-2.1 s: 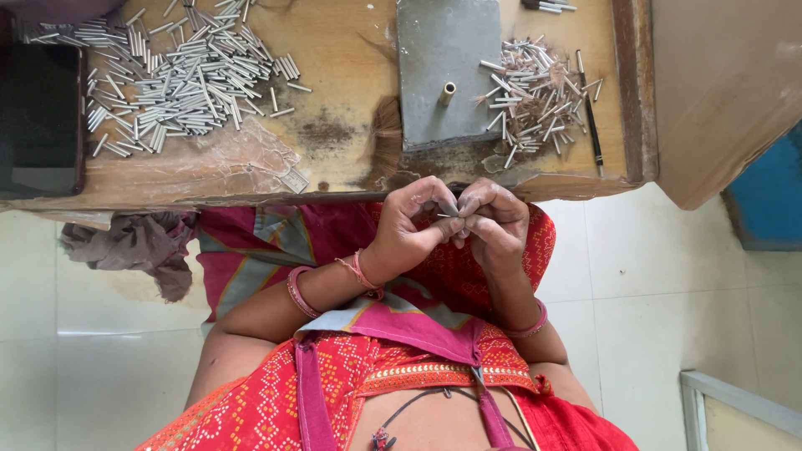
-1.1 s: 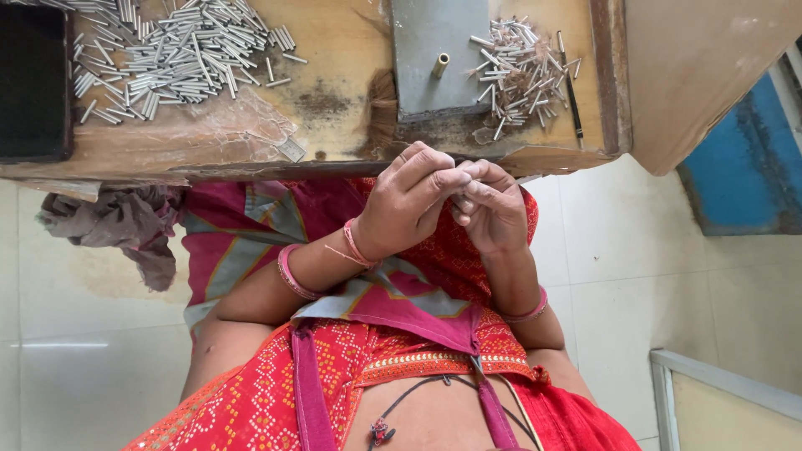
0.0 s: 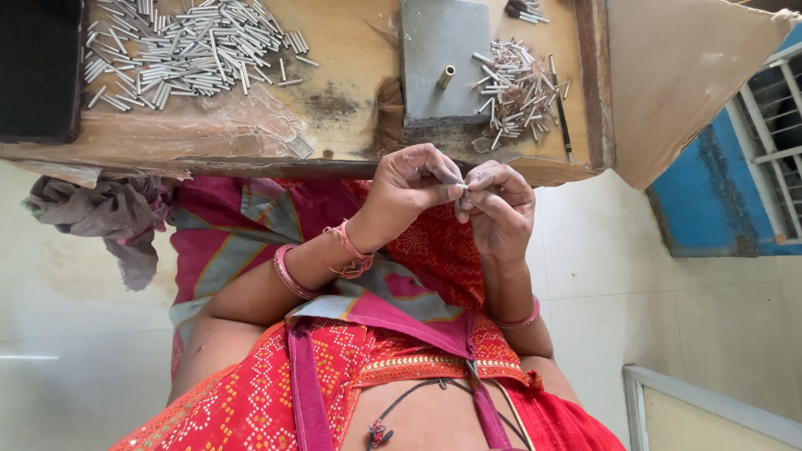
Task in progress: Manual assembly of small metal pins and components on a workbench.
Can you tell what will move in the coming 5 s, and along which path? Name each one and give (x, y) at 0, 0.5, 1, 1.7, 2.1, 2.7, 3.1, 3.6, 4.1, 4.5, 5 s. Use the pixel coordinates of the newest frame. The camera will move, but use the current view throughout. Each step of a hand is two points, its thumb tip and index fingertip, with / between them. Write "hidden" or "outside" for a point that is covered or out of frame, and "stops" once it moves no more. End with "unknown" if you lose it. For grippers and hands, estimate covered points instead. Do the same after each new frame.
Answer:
small silver metal tube: (460, 187) (459, 186) (463, 189) (463, 185) (470, 187) (476, 186) (477, 194) (472, 199) (474, 197) (477, 195) (458, 166)
left hand: (457, 190)/(444, 183) (457, 188)/(444, 183) (460, 191)/(448, 186) (459, 191)/(447, 185) (464, 187)/(457, 186) (470, 190)/(458, 187) (469, 195)/(458, 200) (473, 207)/(452, 203) (472, 204)/(454, 204) (472, 196)/(454, 200) (458, 171)/(442, 180)
right hand: (481, 190)/(479, 185) (475, 187)/(476, 186) (483, 190)/(482, 184) (468, 193)/(472, 176) (474, 190)/(481, 175) (476, 190)/(483, 179) (472, 198)/(485, 190) (470, 209)/(483, 199) (474, 202)/(481, 196) (476, 200)/(485, 198) (462, 173)/(464, 166)

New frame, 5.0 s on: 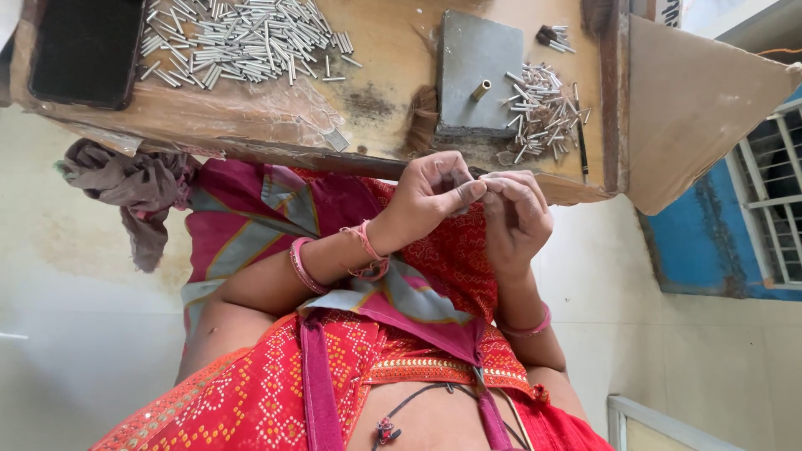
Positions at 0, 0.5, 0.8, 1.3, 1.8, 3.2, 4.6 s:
small silver metal tube: (481, 182) (515, 106) hidden hidden hidden hidden hidden
left hand: (480, 186)/(463, 193) (449, 121)/(442, 80) (427, 52)/(441, 59) (419, 112)/(421, 95) (413, 104)/(411, 83) (360, 144)/(369, 127) (345, 57)/(361, 44)
right hand: (484, 188)/(488, 182) (520, 116)/(523, 109) (435, 112)/(432, 100) (434, 113)/(436, 105) (452, 147)/(453, 139) (463, 145)/(465, 143) (474, 151)/(479, 151)

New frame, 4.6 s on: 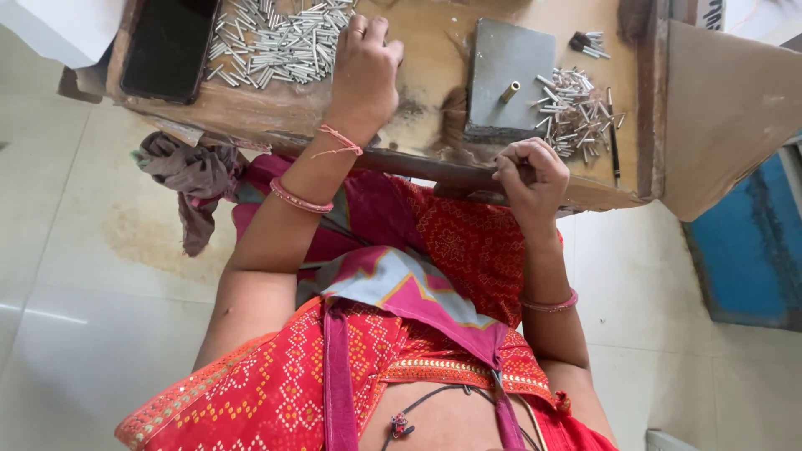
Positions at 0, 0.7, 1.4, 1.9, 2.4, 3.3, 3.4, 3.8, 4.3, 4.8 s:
small silver metal tube: hidden hidden hidden hidden (444, 199) hidden hidden hidden (493, 177) (494, 181)
left hand: (382, 67)/(397, 55) (391, 92)/(407, 85) (402, 93)/(412, 89) (382, 95)/(392, 88) (432, 206)/(438, 196) (460, 205)/(461, 190) (461, 209)/(462, 194) (481, 198)/(481, 191) (490, 180)/(483, 176) (487, 185)/(480, 180)
right hand: (501, 158)/(506, 158) (505, 157)/(511, 154) (510, 159)/(516, 159) (507, 163)/(514, 162) (506, 161)/(512, 162) (490, 178)/(484, 174) (491, 183)/(488, 183) (528, 197)/(514, 193) (516, 178)/(516, 171) (509, 185)/(510, 181)

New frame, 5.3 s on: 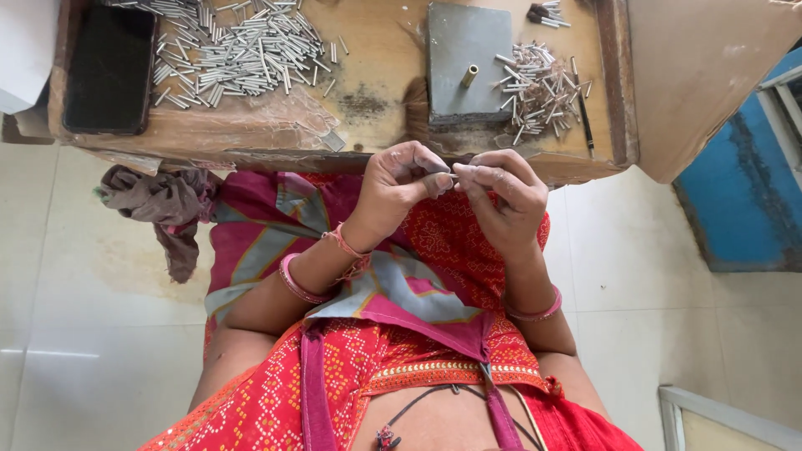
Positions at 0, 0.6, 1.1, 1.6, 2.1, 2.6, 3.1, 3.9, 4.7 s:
small silver metal tube: (451, 175) (455, 181) (462, 181) (493, 95) hidden hidden hidden hidden hidden
left hand: (444, 176)/(439, 172) (451, 185)/(443, 179) (459, 182)/(447, 186) (438, 89)/(431, 89) (435, 47)/(436, 46) (411, 111)/(415, 91) (423, 115)/(420, 97) (460, 154)/(456, 161) (377, 87)/(386, 74)
right hand: (464, 175)/(464, 163) (460, 185)/(471, 176) (463, 186)/(470, 179) (507, 98)/(509, 97) (434, 114)/(432, 106) (432, 109)/(435, 103) (463, 102)/(460, 97) (464, 168)/(473, 159) (479, 146)/(484, 146)

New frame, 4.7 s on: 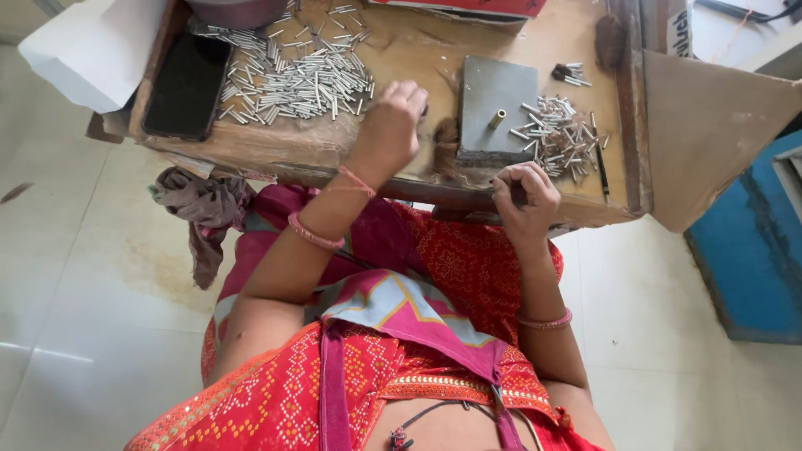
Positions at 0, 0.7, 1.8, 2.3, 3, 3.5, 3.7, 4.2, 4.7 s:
small silver metal tube: hidden hidden (499, 210) (498, 208) (505, 217) (513, 217) (508, 216) (506, 133) hidden
left hand: (411, 122)/(420, 112) (486, 204)/(494, 186) (497, 213)/(485, 207) (493, 213)/(485, 207) (502, 216)/(493, 215) (505, 218)/(493, 221) (504, 216)/(493, 219) (469, 177)/(462, 133) (461, 96)/(469, 95)
right hand: (499, 179)/(504, 178) (502, 195)/(496, 194) (517, 214)/(517, 208) (502, 215)/(507, 196) (509, 220)/(517, 211) (516, 217)/(526, 210) (508, 215)/(516, 210) (519, 131)/(525, 126) (460, 164)/(461, 152)

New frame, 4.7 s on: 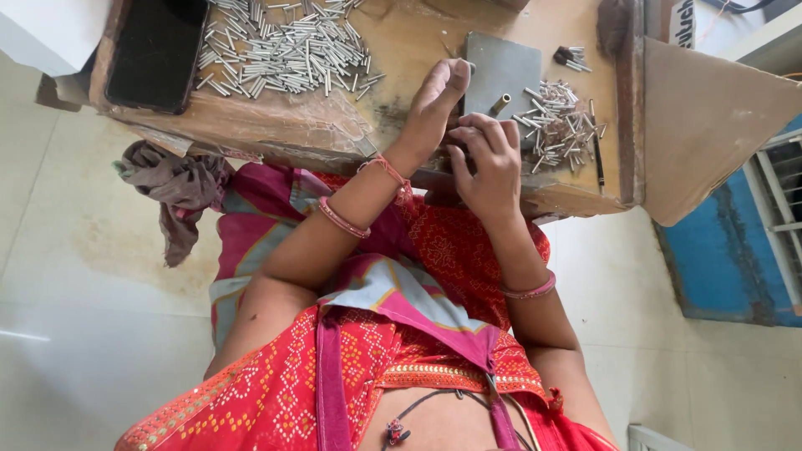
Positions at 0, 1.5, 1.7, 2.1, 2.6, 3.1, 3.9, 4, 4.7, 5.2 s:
small silver metal tube: hidden hidden hidden hidden hidden hidden (500, 168) (503, 173) (500, 182) (498, 193)
left hand: (458, 71)/(465, 70) (445, 107)/(454, 86) (461, 80)/(456, 68) (453, 154)/(477, 143) (478, 161)/(474, 159) (408, 107)/(414, 101) (487, 173)/(495, 167) (493, 178)/(503, 164) (491, 186)/(492, 181) (490, 195)/(480, 187)
right hand: (455, 146)/(456, 133) (450, 178)/(452, 164) (447, 176)/(447, 169) (479, 166)/(481, 165) (471, 181)/(476, 171) (487, 170)/(489, 164) (507, 168)/(501, 167) (511, 173)/(502, 173) (519, 194)/(519, 189) (514, 196)/(514, 193)

